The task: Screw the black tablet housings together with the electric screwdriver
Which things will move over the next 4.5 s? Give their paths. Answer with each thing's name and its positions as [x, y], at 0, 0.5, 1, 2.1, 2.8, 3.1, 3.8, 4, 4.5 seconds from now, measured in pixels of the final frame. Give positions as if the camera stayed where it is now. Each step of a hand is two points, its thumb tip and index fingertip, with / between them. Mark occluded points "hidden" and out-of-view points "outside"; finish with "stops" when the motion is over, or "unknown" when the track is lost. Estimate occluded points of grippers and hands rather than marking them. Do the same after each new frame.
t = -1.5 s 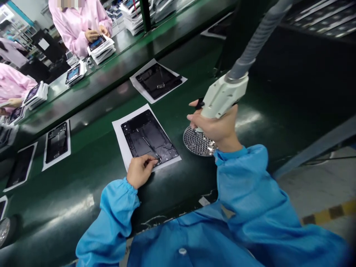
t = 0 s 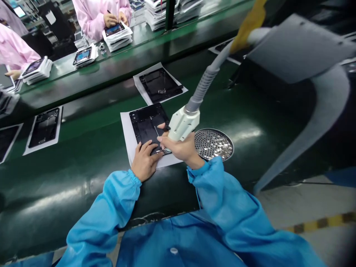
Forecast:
white electric screwdriver: [183, 124] [177, 134] [241, 100] [245, 94] [235, 98] [234, 99] [190, 125] [186, 129] [183, 132]
left hand: [158, 158]/[163, 154] [159, 159]/[164, 155] [158, 157]/[163, 154] [197, 148]/[201, 146] [156, 157]/[156, 154] [155, 156]/[155, 154] [161, 158]/[165, 156] stops
right hand: [157, 136]/[158, 128] [154, 145]/[154, 137] [193, 117]/[198, 106] [207, 108]/[211, 103] [203, 112]/[207, 107] [203, 112]/[206, 107] [161, 137]/[163, 132] [157, 141]/[160, 135] [157, 143]/[159, 136]

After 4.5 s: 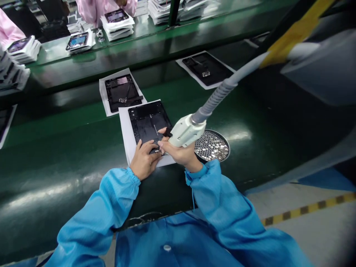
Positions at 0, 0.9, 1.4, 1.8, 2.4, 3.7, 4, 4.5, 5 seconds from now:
white electric screwdriver: [187, 131] [213, 106] [232, 98] [227, 97] [222, 99] [175, 126] [174, 130] [171, 128] [163, 123]
black tablet housing on white sheet: [151, 128] [151, 128] [151, 128] [151, 128] [151, 128] [151, 128] [151, 128] [143, 125] [142, 127]
left hand: [160, 157]/[163, 155] [157, 154]/[159, 153] [153, 160]/[153, 159] [151, 162]/[153, 160] [150, 165]/[151, 163] [153, 155]/[156, 148] [154, 155]/[158, 148] [153, 154]/[156, 146] [152, 153]/[153, 144]
right hand: [159, 141]/[161, 134] [184, 116]/[187, 108] [198, 108]/[201, 102] [195, 109]/[198, 104] [193, 110]/[196, 106] [149, 138]/[151, 131] [146, 140]/[150, 133] [143, 137]/[149, 130] [141, 138]/[146, 133]

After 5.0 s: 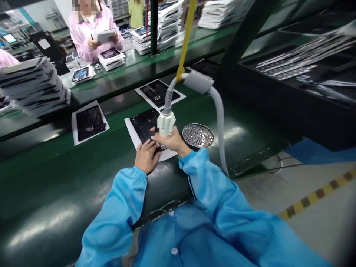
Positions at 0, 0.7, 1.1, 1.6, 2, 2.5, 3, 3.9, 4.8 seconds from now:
white electric screwdriver: [166, 123] [187, 114] [173, 123] [168, 125] [170, 124] [167, 122] [225, 98] [213, 101] [214, 102]
black tablet housing on white sheet: [149, 130] [164, 129] [149, 120] [139, 94] stops
black tablet housing on white sheet: [90, 122] [90, 122] [90, 122] [90, 122] [78, 121] [108, 115] [164, 133] [156, 135] [153, 134]
left hand: [160, 153]/[160, 145] [142, 151]/[135, 157] [117, 137]/[113, 141] [96, 130]/[94, 126] [80, 142]/[84, 138] [97, 144]/[102, 138] [171, 159]/[173, 157] [152, 149]/[151, 144] [161, 156]/[159, 153]
right hand: [150, 137]/[153, 133] [172, 125]/[172, 122] [163, 131]/[165, 133] [159, 132]/[160, 132] [159, 132]/[157, 127] [159, 132]/[160, 128] [194, 109]/[199, 107] [191, 112]/[192, 108] [190, 113]/[194, 109]

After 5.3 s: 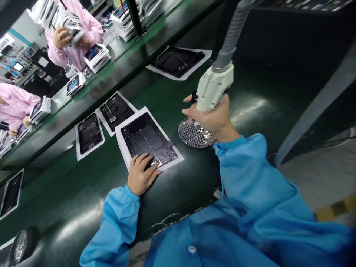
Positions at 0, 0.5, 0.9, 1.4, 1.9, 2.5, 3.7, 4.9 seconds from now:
white electric screwdriver: [214, 88] [220, 88] [166, 128] [164, 135] [219, 85] [210, 82] [204, 85] [157, 136]
left hand: [159, 170]/[158, 164] [160, 164]/[161, 160] [161, 159]/[163, 153] [161, 159]/[163, 155] [158, 159]/[160, 154] [156, 161]/[159, 158] [153, 162]/[152, 158] [158, 161]/[159, 156]
right hand: [179, 110]/[185, 104] [173, 116]/[178, 108] [145, 145]/[146, 137] [145, 150]/[145, 143] [177, 111]/[183, 105] [182, 102]/[184, 96] [180, 104]/[183, 99] [140, 153]/[144, 149]

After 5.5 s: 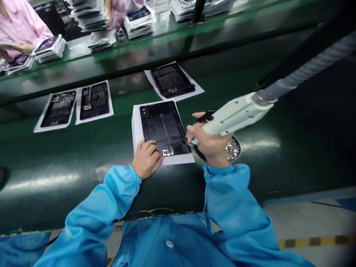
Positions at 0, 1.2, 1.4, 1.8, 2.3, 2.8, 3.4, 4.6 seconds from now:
white electric screwdriver: [236, 115] [206, 121] [199, 121] [197, 123] [196, 120] [212, 116] [277, 95] [259, 96]
black tablet housing on white sheet: [164, 129] [133, 89] [127, 78] [140, 69] stops
black tablet housing on white sheet: [94, 101] [94, 101] [94, 101] [94, 101] [83, 86] [176, 113] [176, 135] [171, 136]
left hand: [164, 157]/[160, 158] [102, 106]/[98, 108] [96, 100]/[92, 96] [81, 119]/[86, 115] [79, 112]/[80, 108] [138, 153]/[145, 151] [168, 165]/[170, 164] [157, 146]/[157, 142]
right hand: [187, 124]/[194, 117] [181, 126]/[183, 120] [180, 126]/[180, 122] [181, 127]/[183, 130] [181, 126]/[183, 129] [190, 123]/[193, 123] [227, 106]/[235, 104] [220, 106]/[225, 103]

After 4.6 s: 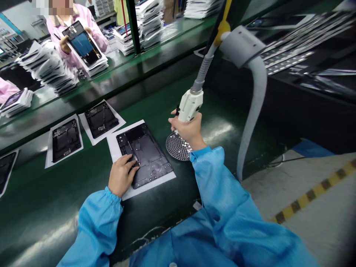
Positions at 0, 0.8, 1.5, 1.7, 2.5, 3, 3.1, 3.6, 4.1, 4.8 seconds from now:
white electric screwdriver: [190, 106] [183, 102] [196, 104] [196, 105] [161, 131] [151, 139] [151, 139] [170, 114] [188, 100] [185, 102]
black tablet housing on white sheet: [143, 154] [144, 154] [144, 154] [144, 154] [135, 142] stops
left hand: [137, 165]/[136, 162] [139, 161]/[139, 162] [153, 174]/[152, 176] [152, 174]/[151, 177] [151, 163]/[152, 161] stops
right hand: [169, 119]/[172, 116] [166, 119]/[168, 115] [168, 117]/[172, 115] [168, 118]/[172, 115] [140, 146]/[144, 144] [137, 152]/[141, 149] [138, 152]/[141, 149] [147, 134]/[150, 126] [165, 118]/[169, 112] [164, 119]/[167, 113]

